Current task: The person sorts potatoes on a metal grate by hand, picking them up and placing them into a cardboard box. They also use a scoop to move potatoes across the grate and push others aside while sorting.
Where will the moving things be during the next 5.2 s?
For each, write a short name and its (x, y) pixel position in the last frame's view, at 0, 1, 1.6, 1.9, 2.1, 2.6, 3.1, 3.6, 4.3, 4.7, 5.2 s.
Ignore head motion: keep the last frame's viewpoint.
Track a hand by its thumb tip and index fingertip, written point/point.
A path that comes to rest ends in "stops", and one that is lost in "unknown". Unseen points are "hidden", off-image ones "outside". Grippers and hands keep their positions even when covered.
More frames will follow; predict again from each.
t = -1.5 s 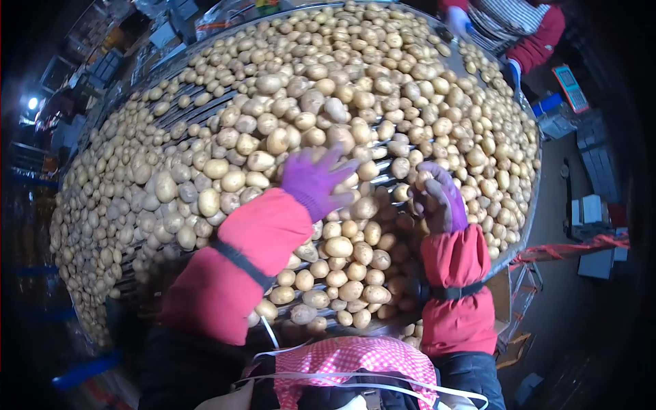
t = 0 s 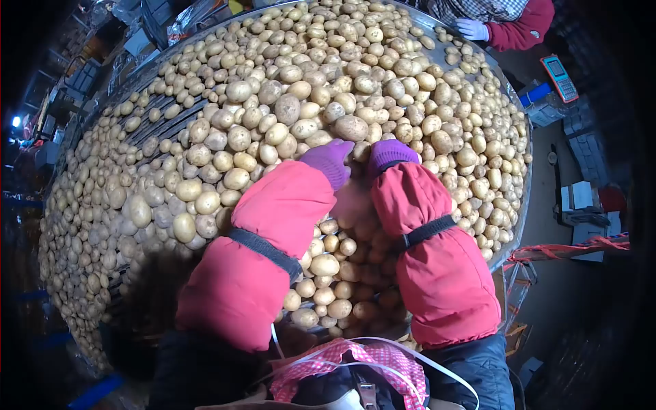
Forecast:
handful of brownish potatoes: hidden (405, 262) (454, 352) (462, 384) outside hidden hidden hidden hidden hidden hidden
large oval potato: hidden hidden hidden hidden hidden hidden hidden hidden (422, 221) (461, 360) hidden
left hand: (345, 169)/(350, 144) (398, 258)/(408, 241) (462, 342)/(466, 340) (470, 378)/(470, 374) (448, 409)/(444, 409) (446, 404)/(444, 400) (277, 289)/(270, 262) (252, 275)/(248, 245) (255, 272)/(252, 245) stops
right hand: (384, 185)/(391, 172) (444, 280)/(435, 264) (518, 346)/(509, 333) outside/(468, 403) outside outside (395, 300)/(398, 276) (393, 195)/(393, 181) (455, 205)/(407, 190) (477, 352)/(469, 345) (488, 351)/(489, 345)

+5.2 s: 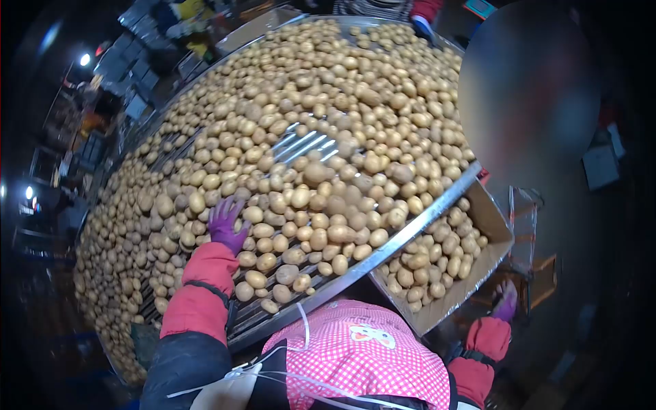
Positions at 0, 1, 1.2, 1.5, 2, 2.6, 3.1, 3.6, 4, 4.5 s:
large pale yellow potato: hidden hidden hidden hidden hidden hidden hidden (473, 191) (512, 307) (476, 360)
right hand: (508, 276)/(508, 271) (300, 106)/(302, 108) (289, 136)/(284, 121) (309, 123)/(309, 120) (277, 157)/(280, 146) (452, 208)/(454, 196) (357, 104)/(365, 87) (462, 210)/(476, 178) (522, 314)/(510, 302) (491, 356)/(493, 347)

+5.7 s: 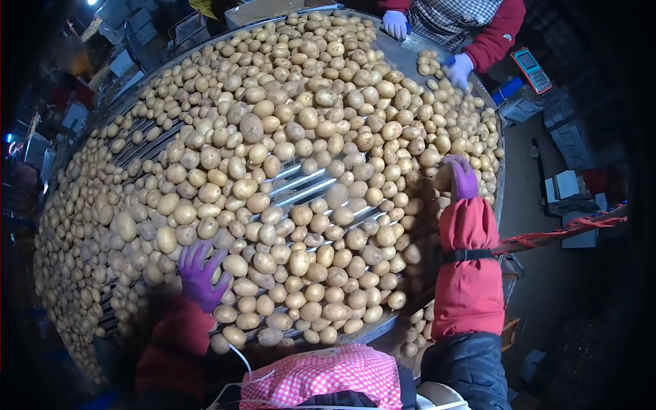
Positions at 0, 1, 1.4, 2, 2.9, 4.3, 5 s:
round tan potato: (444, 177) (461, 308) hidden hidden hidden hidden hidden
left hand: (227, 275)/(224, 252) (228, 274)/(224, 252) (227, 274)/(223, 253) (262, 302)/(269, 282) (377, 174)/(386, 155) (263, 314)/(266, 288) (290, 296)/(298, 264)
right hand: (437, 162)/(434, 153) (474, 301)/(472, 289) (330, 208)/(342, 188) (389, 291)/(400, 263) (421, 172)/(422, 154) (361, 253)/(363, 229) (412, 217)/(406, 200)

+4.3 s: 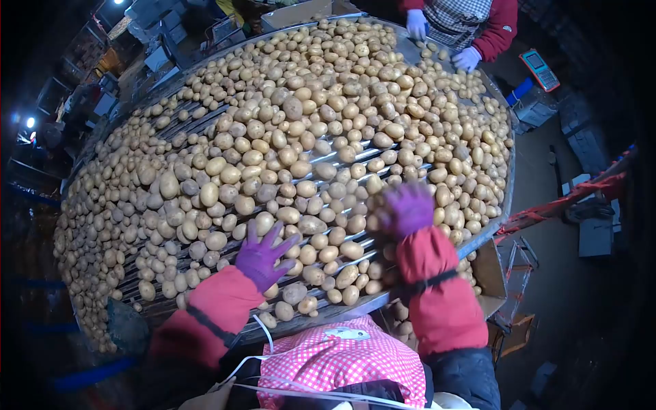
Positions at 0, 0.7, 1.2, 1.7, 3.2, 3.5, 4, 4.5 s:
left hand: (291, 265)/(298, 237) (318, 249)/(328, 218) (332, 242)/(341, 215) (336, 236)/(344, 205) (292, 240)/(289, 218) (290, 238)/(287, 216) (357, 186)/(370, 175) (360, 174)/(363, 165)
right hand: (384, 212)/(386, 189) (428, 187)/(422, 170) (426, 180)/(432, 175) (425, 174)/(432, 169) (369, 211)/(372, 204) (367, 203)/(366, 210) (405, 248)/(411, 239) (407, 247)/(413, 236)

